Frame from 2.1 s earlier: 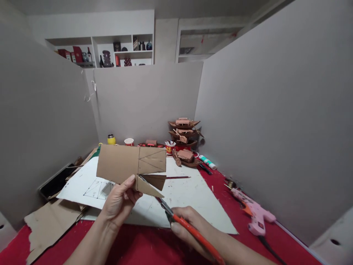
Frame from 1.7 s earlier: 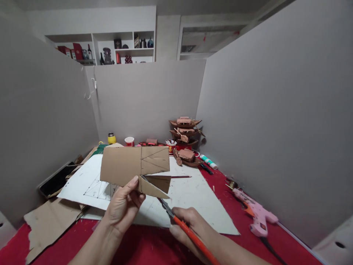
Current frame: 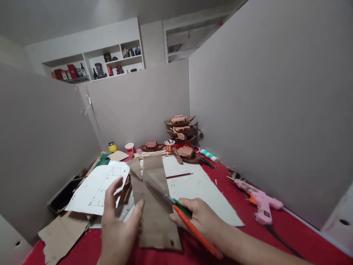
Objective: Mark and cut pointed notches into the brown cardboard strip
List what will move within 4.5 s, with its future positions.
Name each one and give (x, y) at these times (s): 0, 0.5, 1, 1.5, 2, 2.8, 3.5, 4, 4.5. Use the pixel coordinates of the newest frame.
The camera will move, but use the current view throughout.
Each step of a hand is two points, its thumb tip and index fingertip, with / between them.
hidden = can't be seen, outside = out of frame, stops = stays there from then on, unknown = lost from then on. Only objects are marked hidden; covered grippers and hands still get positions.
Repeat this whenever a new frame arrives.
brown cardboard strip with marked notches: (156, 206) (161, 220) (168, 225) (146, 214) (136, 209) (144, 214) (145, 217) (138, 204) (162, 179)
scissors with orange and green handles: (173, 204) (178, 184) (178, 184) hidden hidden (172, 201) (170, 200) (177, 185) (189, 166)
left hand: (142, 199)/(122, 183) (155, 193)/(148, 185) (165, 194)/(165, 192) (144, 198)/(143, 192) (136, 190)/(139, 184) (142, 192)/(143, 188) (143, 197)/(145, 189) (133, 187)/(134, 180) (148, 195)/(158, 180)
right hand: (170, 217)/(187, 222) (174, 188)/(184, 205) (175, 187)/(180, 203) unknown

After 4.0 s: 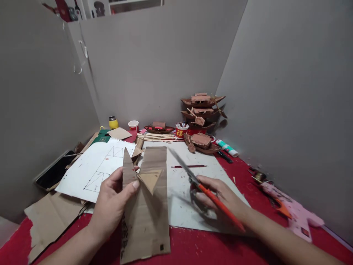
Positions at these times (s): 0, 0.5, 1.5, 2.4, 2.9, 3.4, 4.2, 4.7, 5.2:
brown cardboard strip with marked notches: (148, 208) (195, 184) (194, 174) (186, 159) (148, 143) (143, 142) (148, 144) (150, 146) (150, 148)
scissors with orange and green handles: (194, 180) (246, 170) (260, 168) (258, 161) (207, 201) (192, 191) (189, 192) stops
left hand: (141, 182)/(140, 170) (164, 199)/(191, 187) (168, 191)/(201, 190) (179, 174)/(174, 170) (146, 155)/(144, 151) (144, 156)/(142, 152) (152, 163)/(150, 157) (155, 165)/(153, 159) (154, 166)/(151, 162)
right hand: (192, 193)/(197, 197) (232, 207)/(205, 189) (244, 190)/(224, 196) (222, 186)/(215, 176) (212, 224)/(223, 217) (193, 209)/(208, 209) (190, 207)/(205, 212) (188, 207)/(205, 216) (189, 210)/(205, 219)

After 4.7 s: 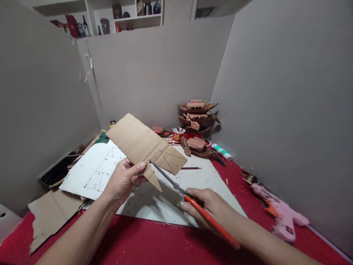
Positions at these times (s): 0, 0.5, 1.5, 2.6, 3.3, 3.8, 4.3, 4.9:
brown cardboard strip with marked notches: (145, 146) (145, 147) (143, 146) (145, 150) hidden hidden (145, 156) (149, 154)
left hand: (149, 162)/(148, 158) (148, 163)/(146, 160) (139, 160)/(140, 154) (146, 165)/(146, 160) unknown
right hand: (180, 203)/(194, 212) (180, 206)/(195, 215) (186, 203)/(196, 205) (181, 207)/(197, 217) unknown

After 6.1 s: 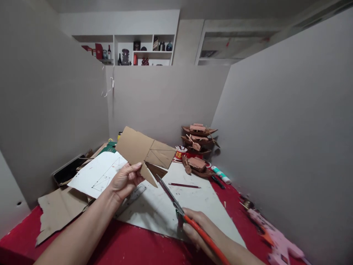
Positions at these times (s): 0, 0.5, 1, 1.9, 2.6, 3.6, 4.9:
brown cardboard strip with marked notches: (145, 151) (150, 158) (153, 161) (156, 163) (156, 161) (165, 218) (152, 193)
scissors with orange and green handles: (178, 208) (178, 208) (178, 207) (179, 208) (182, 201) (182, 192) (182, 190)
left hand: (142, 165)/(142, 156) (151, 173)/(145, 173) (154, 175)/(151, 173) (156, 178)/(151, 178) (168, 186)/(168, 207) (160, 191)/(151, 178) (156, 176)/(156, 166)
right hand: (180, 226)/(186, 234) (178, 224)/(188, 232) (177, 224)/(187, 231) (176, 227)/(187, 225) (179, 217)/(190, 222) (179, 196)/(183, 210) (182, 203)/(193, 201)

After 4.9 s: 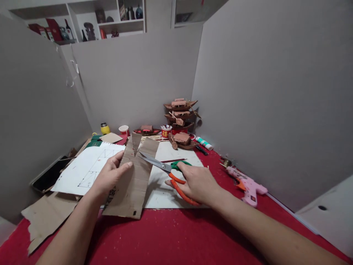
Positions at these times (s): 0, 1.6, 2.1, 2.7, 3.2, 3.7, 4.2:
brown cardboard strip with marked notches: (134, 179) (133, 204) (129, 218) (124, 212) (123, 217) stops
scissors with orange and green handles: (167, 168) (172, 168) (179, 168) (179, 172) (180, 176) stops
left hand: (136, 162)/(137, 151) (143, 179)/(148, 169) (142, 184)/(150, 170) (137, 185)/(147, 170) (136, 189)/(147, 173) (137, 189)/(147, 174) (136, 187)/(146, 172)
right hand: (168, 179)/(178, 174) (180, 170)/(187, 164) (187, 169)/(194, 164) (185, 176)/(196, 171) (185, 181)/(198, 176) (188, 182)/(197, 177) (186, 182)/(194, 175)

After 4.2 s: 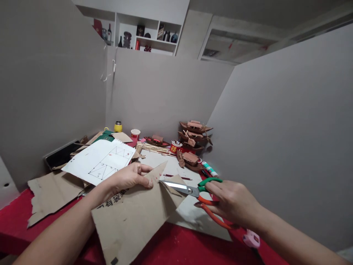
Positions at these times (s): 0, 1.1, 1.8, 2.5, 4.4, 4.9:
brown cardboard strip with marked notches: (138, 213) (141, 210) (141, 213) (160, 157) (149, 148) (152, 153)
scissors with orange and green handles: (192, 191) (192, 190) (193, 192) (213, 160) hidden hidden
left hand: (154, 188)/(163, 177) (161, 187)/(167, 176) (160, 190)/(168, 179) (155, 179)/(168, 181) (151, 159)/(150, 160) (153, 163)/(152, 162)
right hand: (198, 199)/(206, 195) (198, 197)/(209, 195) (198, 200)/(210, 198) (203, 176)/(194, 184) unknown

